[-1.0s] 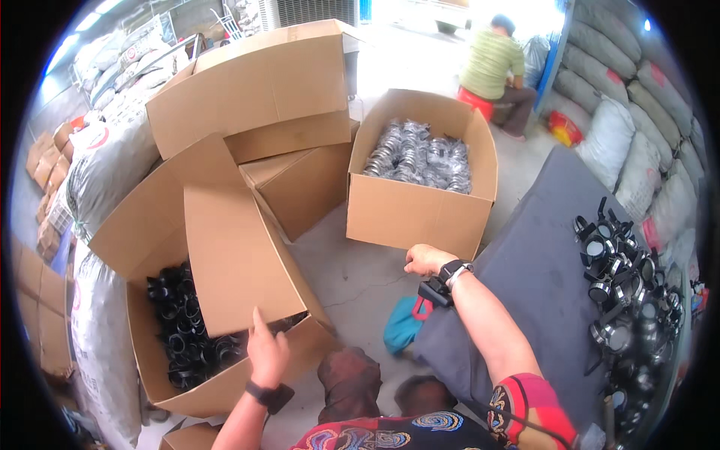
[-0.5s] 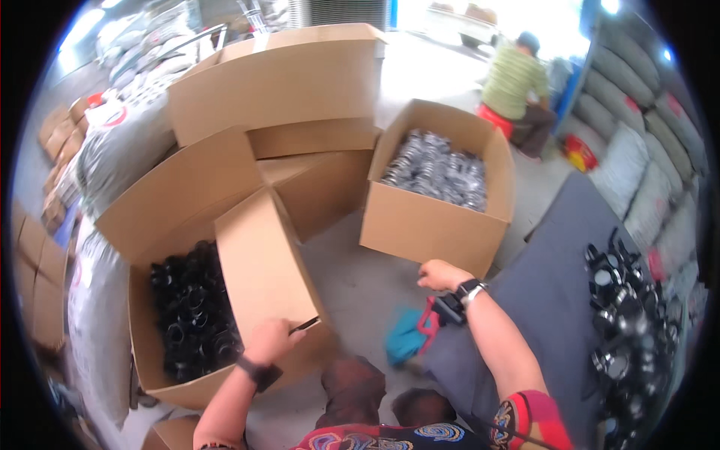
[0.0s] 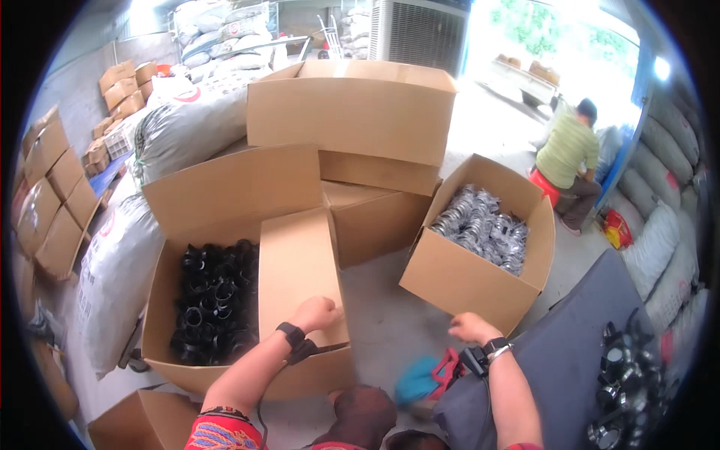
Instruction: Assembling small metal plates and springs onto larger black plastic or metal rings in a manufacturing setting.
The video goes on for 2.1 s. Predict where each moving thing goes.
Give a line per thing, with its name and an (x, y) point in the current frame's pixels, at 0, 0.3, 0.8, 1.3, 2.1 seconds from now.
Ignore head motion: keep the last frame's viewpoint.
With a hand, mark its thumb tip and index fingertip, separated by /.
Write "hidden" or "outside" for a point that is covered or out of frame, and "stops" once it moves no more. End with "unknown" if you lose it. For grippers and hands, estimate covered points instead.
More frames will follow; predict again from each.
large cardboard box of black rings: (248, 287) (243, 282) (233, 293) (225, 297) (223, 297)
left hand: (341, 311)/(330, 315) (347, 293)/(341, 297) (353, 290)/(351, 288) (351, 318)/(355, 311) (317, 363)/(312, 345)
right hand: (449, 332)/(452, 326) (455, 331)/(455, 323) (458, 327)/(458, 324) (471, 322)/(470, 321) (467, 328)/(471, 328)

